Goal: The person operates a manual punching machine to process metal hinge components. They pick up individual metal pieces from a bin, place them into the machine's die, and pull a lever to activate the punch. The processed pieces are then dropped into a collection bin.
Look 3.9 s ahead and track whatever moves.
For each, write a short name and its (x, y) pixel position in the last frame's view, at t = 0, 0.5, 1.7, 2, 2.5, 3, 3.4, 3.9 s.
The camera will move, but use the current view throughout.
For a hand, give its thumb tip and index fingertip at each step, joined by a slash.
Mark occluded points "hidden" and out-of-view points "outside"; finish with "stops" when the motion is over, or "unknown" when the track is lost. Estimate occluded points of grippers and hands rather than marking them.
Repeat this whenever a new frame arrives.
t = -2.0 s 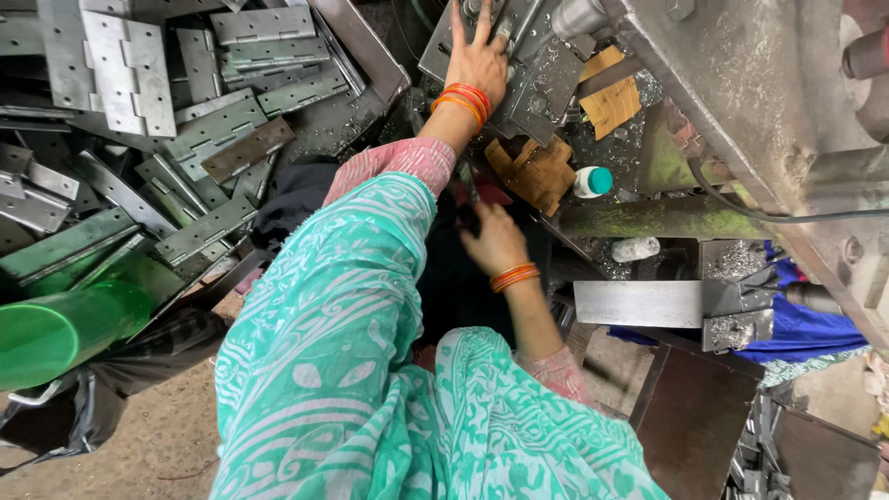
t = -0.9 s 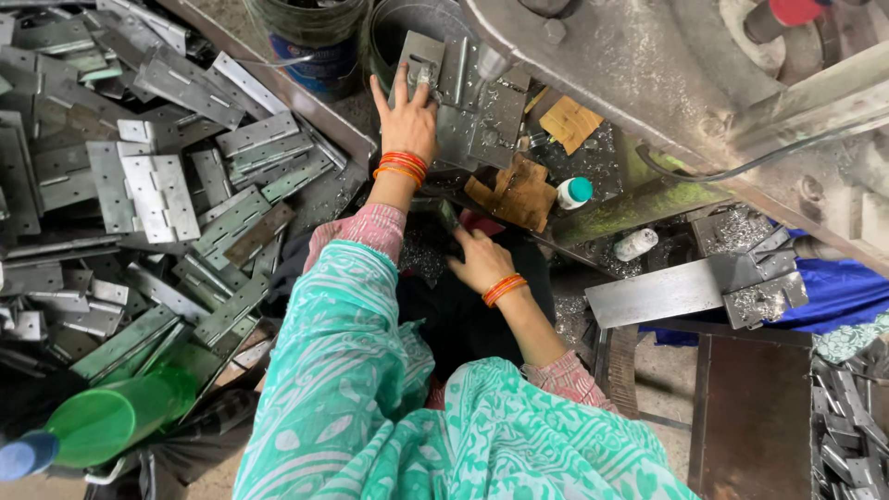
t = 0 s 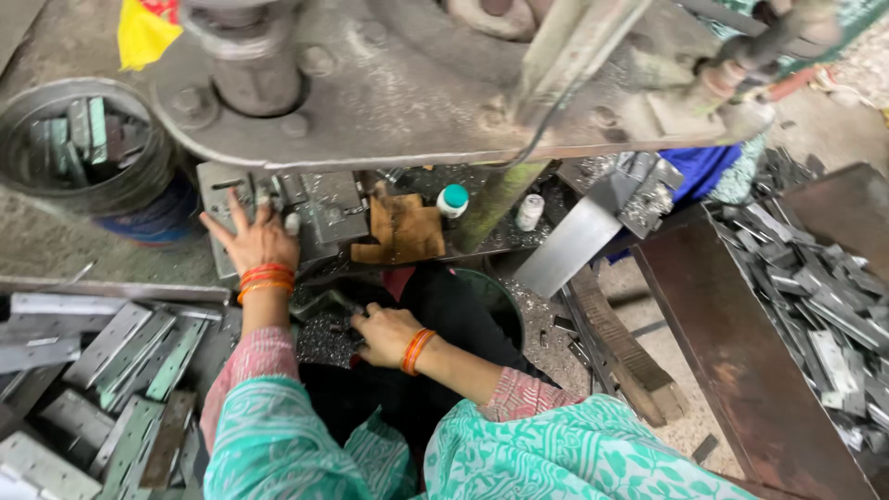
bent metal lever with black grip: (347, 308) (355, 303) (360, 294) (351, 294) (351, 292) (352, 301) (347, 306) (351, 308)
grey steel hinge: (282, 206) (279, 204) (275, 198) (277, 196) (274, 197) (286, 224) (284, 248) (293, 257)
left hand: (292, 220)/(276, 207) (264, 229)/(251, 216) (263, 222)/(259, 212) (270, 222)/(264, 225) (274, 234)/(263, 230) (295, 272)/(280, 268) (290, 287)/(283, 275) (290, 305)/(285, 290)

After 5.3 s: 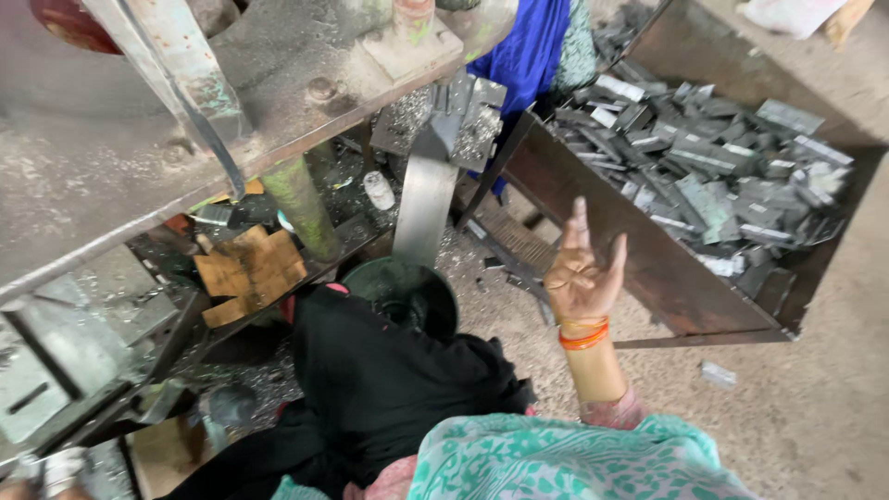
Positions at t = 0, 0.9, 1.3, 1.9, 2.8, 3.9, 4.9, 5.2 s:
grey steel hinge: (76, 451) (117, 474) (157, 404) (182, 401) (140, 389) (169, 399) (150, 422) (128, 417)
left hand: (95, 452)/(83, 439) (76, 435)/(59, 430) (113, 445)/(98, 440) (147, 430)/(142, 415) (163, 426)/(141, 398) (175, 440)/(164, 408) (172, 446)/(145, 437) (161, 447)/(124, 442)
right hand: (632, 232)/(582, 200) (547, 298)/(609, 252) (308, 390)/(269, 363) (227, 393)/(196, 376) (168, 417)/(150, 412) (760, 193)/outside (408, 372)/(389, 340) (397, 366)/(374, 334)

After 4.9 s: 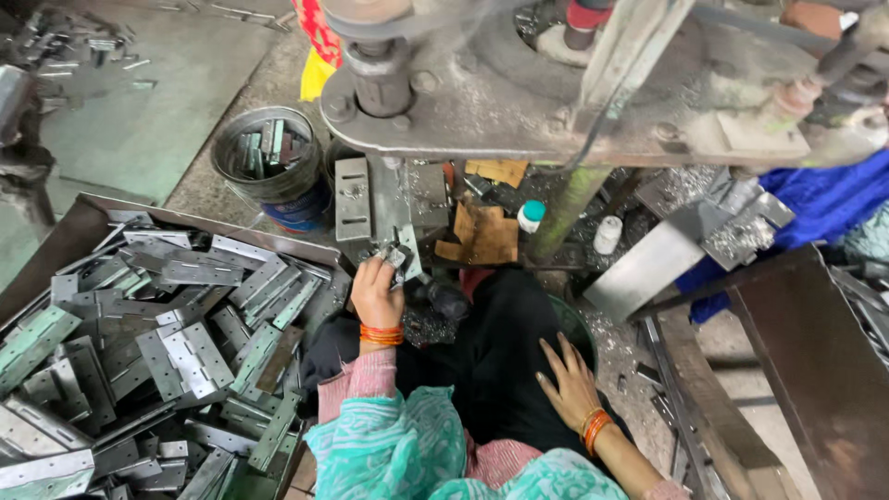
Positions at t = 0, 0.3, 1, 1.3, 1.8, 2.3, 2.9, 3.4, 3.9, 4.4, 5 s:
bent metal lever with black grip: (432, 286) (432, 286) (432, 286) (432, 286) (432, 286) (432, 286) (432, 286) (432, 286) (432, 286) (414, 293) (421, 292)
grey steel hinge: (397, 260) (388, 248) (380, 213) (385, 210) (383, 215) (379, 230) (383, 255) (397, 235) (391, 226) (387, 208) (390, 203)
left hand: (393, 283)/(392, 265) (386, 279)/(379, 259) (378, 236)/(372, 222) (384, 232)/(377, 220) (388, 234)/(380, 219) (377, 252)/(368, 237) (380, 276)/(376, 259) (395, 258)/(406, 245) (383, 280)/(392, 244) (380, 250)/(390, 223) (390, 235)/(389, 215)
right hand: (539, 376)/(544, 340) (532, 365)/(535, 327) (531, 359)/(532, 325) (523, 357)/(527, 329) (537, 367)/(535, 334) (535, 365)/(538, 336) (507, 395)/(505, 369) (508, 389)/(501, 362) (447, 330)/(437, 302) (412, 323)/(419, 282) (419, 325)/(429, 285)

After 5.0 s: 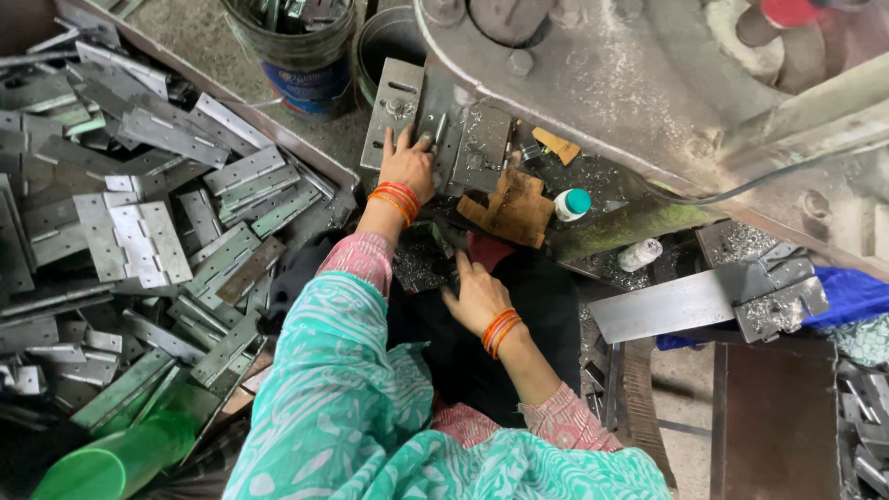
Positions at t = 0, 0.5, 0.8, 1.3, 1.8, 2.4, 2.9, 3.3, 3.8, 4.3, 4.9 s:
bent metal lever with black grip: (447, 250) (462, 250) (455, 241) (448, 247) (456, 267) (459, 269) (451, 246) (456, 265) (453, 247) (454, 244) (454, 256)
grey steel hinge: (440, 135) (460, 133) (456, 133) (444, 130) (449, 138) (450, 139) (442, 144) (446, 134) stops
left hand: (429, 174)/(434, 149) (449, 169)/(452, 151) (443, 172)/(445, 153) (435, 168)/(439, 147) (439, 176)/(438, 156) (432, 178)/(439, 162) (429, 182)/(434, 162) (434, 180)/(438, 165) (428, 176)/(437, 155) (439, 177)/(438, 156) (443, 177)/(442, 154)
right hand: (444, 291)/(463, 249) (469, 298)/(490, 248) (464, 287)/(486, 244) (458, 291)/(477, 246) (451, 310)/(470, 265) (453, 309)/(472, 262) (450, 285)/(466, 252) (451, 309)/(469, 263) (451, 294)/(466, 250) (455, 289)/(468, 250) (452, 298)/(467, 256)

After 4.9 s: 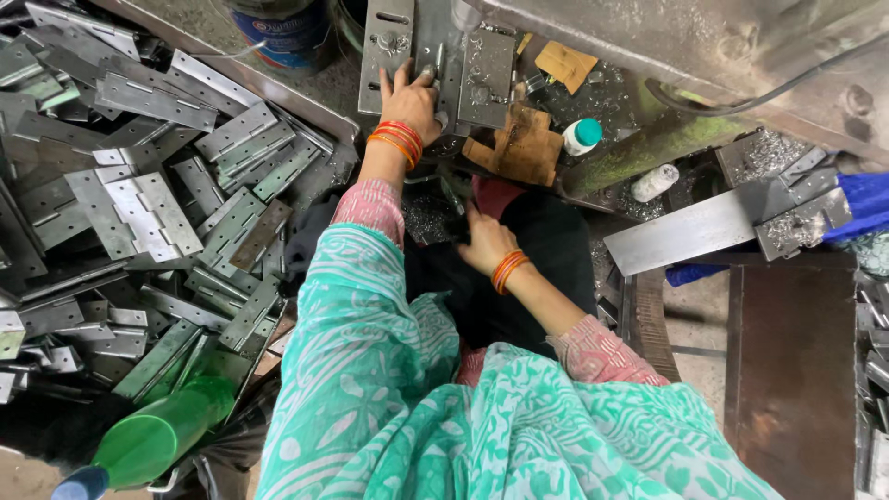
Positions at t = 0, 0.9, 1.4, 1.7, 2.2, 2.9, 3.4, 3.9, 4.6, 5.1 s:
bent metal lever with black grip: (457, 204) (451, 203) (454, 210) (448, 213) (448, 203) (448, 220) (451, 205) (443, 234) (430, 223) (428, 219)
grey steel hinge: (440, 69) (437, 68) (441, 55) (435, 53) (438, 46) (437, 36) (439, 38) (433, 39) (428, 46) (428, 46)
brownish steel hinge: (260, 236) (260, 236) (260, 236) (260, 236) (260, 236) (260, 236) (260, 236) (260, 236) (244, 257) (224, 253)
left hand: (440, 118)/(438, 93) (425, 103)/(426, 95) (422, 102)/(424, 95) (425, 95)/(428, 90) (423, 98)/(428, 88) (427, 99)/(424, 85) (432, 89)/(423, 87) (424, 94)/(413, 79) (247, 272)/(241, 258) (262, 275)/(251, 250)
right hand: (460, 245)/(472, 201) (457, 242)/(466, 196) (456, 250)/(467, 202) (450, 256)/(459, 209) (455, 239)/(463, 196) (446, 257)/(456, 212) (456, 240)/(461, 191) (444, 269)/(451, 220) (432, 253)/(437, 213) (433, 251)/(436, 211)

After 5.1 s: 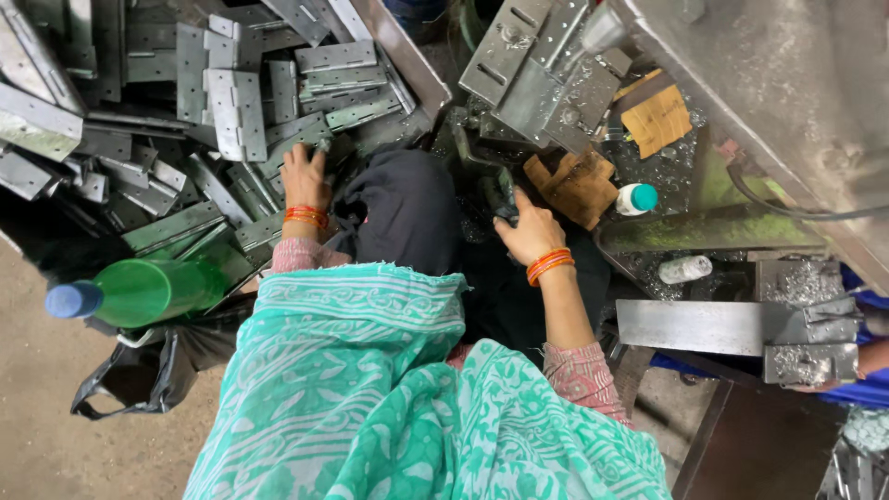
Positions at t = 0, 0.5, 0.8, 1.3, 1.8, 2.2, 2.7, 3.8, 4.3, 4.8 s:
bent metal lever with black grip: (506, 192) (552, 175) (561, 177) (531, 181) (522, 186) (504, 225) (513, 212) hidden hidden hidden
brownish steel hinge: (296, 142) (355, 140) (397, 104) (598, 82) (589, 53) (587, 60) (586, 47) hidden hidden hidden
dark narrow steel hinge: hidden hidden hidden hidden hidden hidden hidden outside (871, 411) (867, 434)
left hand: (322, 177)/(324, 149) (354, 166)/(351, 139) (367, 113)/(347, 70) (527, 148)/(540, 114) (536, 114)/(536, 100) (545, 107)/(546, 96) (543, 92)/(539, 85) unknown
right hand: (497, 224)/(515, 188) (532, 215)/(554, 185) (538, 219)/(564, 185) (515, 222)/(535, 185) (511, 221)/(530, 196) (481, 257)/(516, 212) (494, 244)/(523, 202) (801, 448)/(802, 439) (860, 412)/(835, 406) (870, 441)/(838, 427)

